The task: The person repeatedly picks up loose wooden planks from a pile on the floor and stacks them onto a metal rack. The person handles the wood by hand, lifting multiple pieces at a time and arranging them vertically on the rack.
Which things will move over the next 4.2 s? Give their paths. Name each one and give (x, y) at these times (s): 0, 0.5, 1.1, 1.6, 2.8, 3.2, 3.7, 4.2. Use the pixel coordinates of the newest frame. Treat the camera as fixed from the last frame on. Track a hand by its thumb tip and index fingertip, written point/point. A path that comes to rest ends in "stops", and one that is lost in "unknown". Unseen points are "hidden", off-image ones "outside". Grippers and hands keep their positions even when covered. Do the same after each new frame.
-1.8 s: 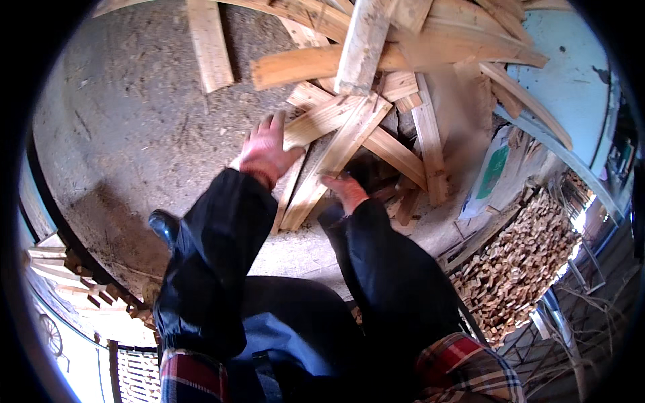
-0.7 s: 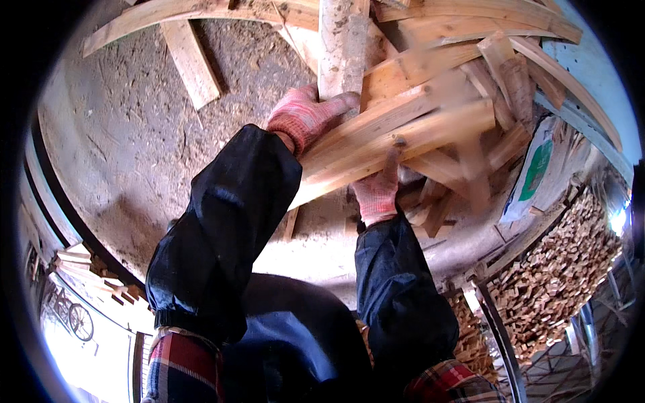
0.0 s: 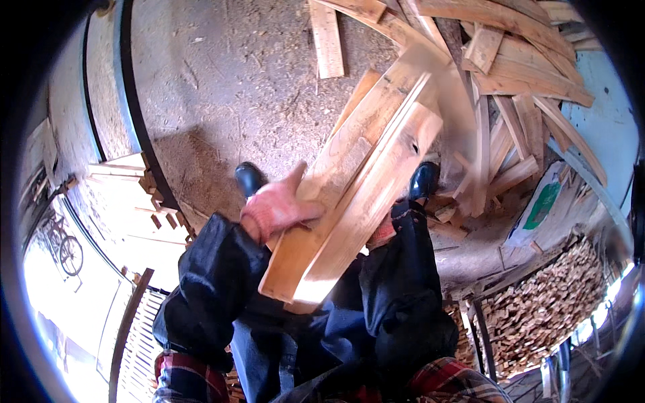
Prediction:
bundle of pale wooden planks: (358, 181) (312, 201) (304, 184) (100, 215) (113, 151) stops
left hand: (329, 212)/(306, 160) (295, 205)/(310, 192) (279, 194)/(285, 170) (92, 253)/(100, 220) (199, 114)/(199, 107) outside outside outside
right hand: (399, 191)/(368, 178) (346, 179)/(320, 187) (331, 175)/(330, 171) (85, 238)/(87, 198) (420, 119)/(422, 122) (493, 60)/(493, 78) (483, 38)/(476, 48) (459, 23)/(451, 26)

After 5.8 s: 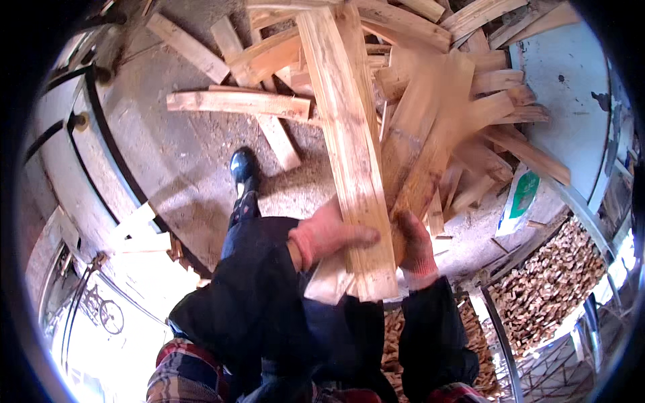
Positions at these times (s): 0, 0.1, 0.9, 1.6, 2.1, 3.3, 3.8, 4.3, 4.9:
bundle of wide wooden planks: (378, 166) (376, 186) (264, 314) (271, 285) (253, 276) (142, 236) stops
single knotty wooden plank: (435, 141) (434, 155) (302, 259) (311, 243) (297, 201) (283, 218) (359, 121) (436, 96) (437, 106)
left hand: (375, 229)/(375, 194) (376, 255)/(371, 218) (279, 361)/(279, 333) (265, 307)/(283, 294) (247, 293)/(275, 280) (266, 261)/(264, 249) (309, 235)/(300, 208) (394, 107)/(363, 89) (438, 114)/(410, 87)
right hand: (406, 205)/(381, 196) (406, 233)/(386, 218) (295, 334)/(294, 333) (283, 299)/(289, 288) (268, 294)/(276, 279) (277, 261)/(300, 245) (359, 217)/(358, 213) (440, 133)/(425, 136) (447, 127)/(429, 116)

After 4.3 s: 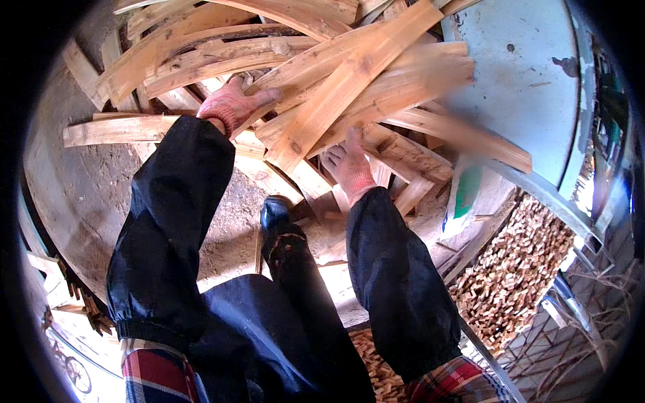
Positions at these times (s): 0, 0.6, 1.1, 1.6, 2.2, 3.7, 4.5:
single knotty wooden plank: (348, 83) (348, 95) (345, 190) hidden hidden hidden hidden
bundle of long wooden planks: (368, 86) (367, 82) (346, 217) (197, 319) hidden (57, 283) (57, 283)
left hand: (280, 97)/(247, 83) (344, 98)/(308, 72) (347, 285)/(317, 253) (189, 331)/(219, 316) unknown
right hand: (354, 127)/(337, 136) (361, 117)/(336, 107) (361, 280)/(348, 258) (216, 324)/(222, 308) unknown

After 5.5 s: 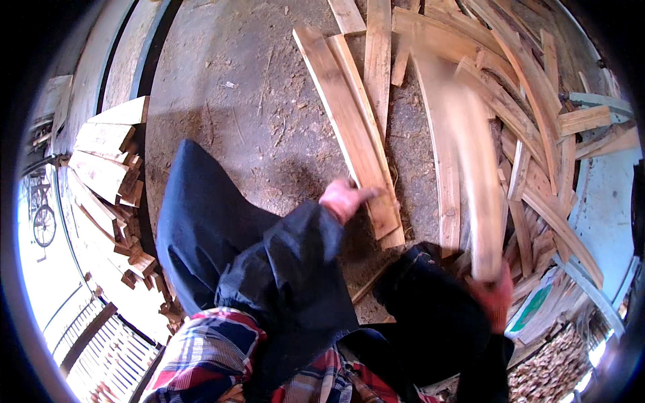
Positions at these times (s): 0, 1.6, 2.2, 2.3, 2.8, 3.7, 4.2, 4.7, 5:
small bundle of wooden planks: (353, 136) (377, 246) (73, 182) (82, 181) (92, 153) hidden hidden hidden hidden
left hand: (373, 184)/(359, 178) (349, 244)/(387, 240) (57, 211)/(66, 177) (66, 196)/(77, 189) (113, 166)/(108, 161) (363, 270)/(379, 245) (230, 95)/(244, 81) (537, 268)/(550, 229) (522, 262)/(535, 237)
right hand: (470, 283)/(493, 258) (351, 265)/(396, 197) (61, 207)/(50, 161) (71, 198)/(76, 161) (134, 183)/(141, 144) (397, 213)/(430, 202) (457, 298)/(464, 292) (491, 289)/(498, 303) (477, 296)/(482, 303)

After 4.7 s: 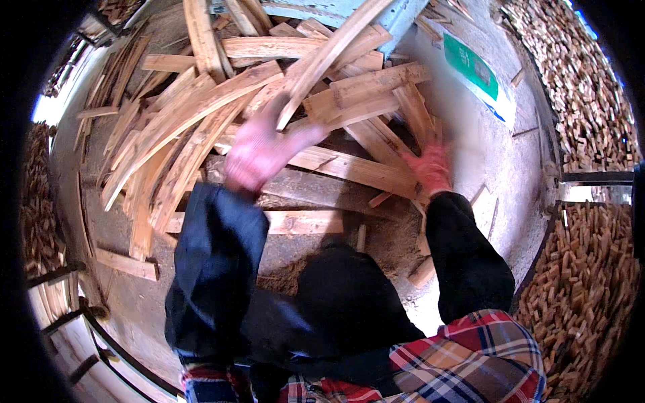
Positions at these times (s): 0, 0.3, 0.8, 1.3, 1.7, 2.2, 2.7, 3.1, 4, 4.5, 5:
bundle of mixed wooden planks: (365, 96) (378, 96) (347, 167) (343, 168) (342, 186) (359, 191) (400, 183) outside (273, 384) outside outside
left hand: (318, 136)/(282, 100) (356, 116)/(334, 88) (321, 232)/(299, 216) (317, 211)/(324, 211) (321, 202)/(334, 201) (333, 189)/(343, 187) (337, 264)/(378, 226) outside (243, 395)/(276, 376) unknown
right hand: (401, 151)/(431, 134) (419, 160)/(435, 147) (404, 129)/(420, 102) (387, 156)/(378, 162) (389, 155)/(364, 165) (383, 173)/(365, 181) (492, 164)/(437, 174) outside (266, 375)/(278, 369) unknown

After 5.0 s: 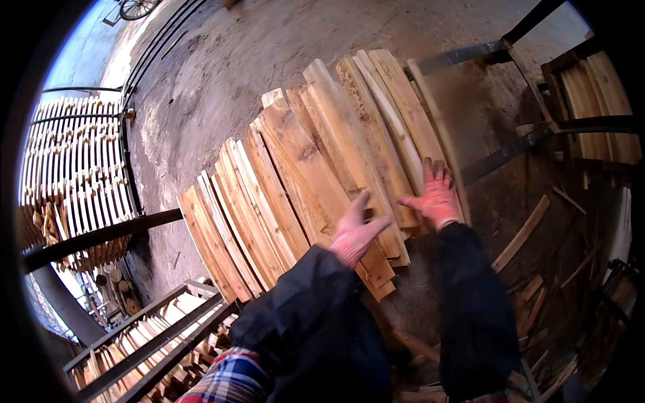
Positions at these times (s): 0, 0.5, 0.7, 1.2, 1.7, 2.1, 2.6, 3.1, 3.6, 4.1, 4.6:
bundle of mixed wooden planks: (368, 161) (413, 167) stops
bundle of orange-brown wooden planks: hidden (489, 343) (489, 343) (489, 343) (458, 375) (463, 379) (489, 352) (489, 344) (483, 363) outside (437, 373)
thin dark wooden strip: hidden hidden hidden (490, 342) (468, 368) (557, 351) hidden hidden hidden hidden hidden
left hand: (388, 218)/(366, 193) (353, 189)/(328, 170) (448, 264)/(443, 232) (499, 331)/(510, 311) (453, 375)/(449, 361) (542, 366)/(550, 349) (520, 328)/(529, 312) (503, 327)/(500, 310) (495, 360)/(496, 341) outside (436, 378)/(428, 374)
right hand: (406, 193)/(434, 154) (407, 300)/(426, 290) (446, 352)/(443, 353) (484, 352)/(481, 341) (449, 376)/(449, 368) (454, 386)/(452, 383) (486, 354)/(485, 345) (490, 350)/(487, 338) (484, 373)/(483, 361) outside (449, 375)/(438, 369)

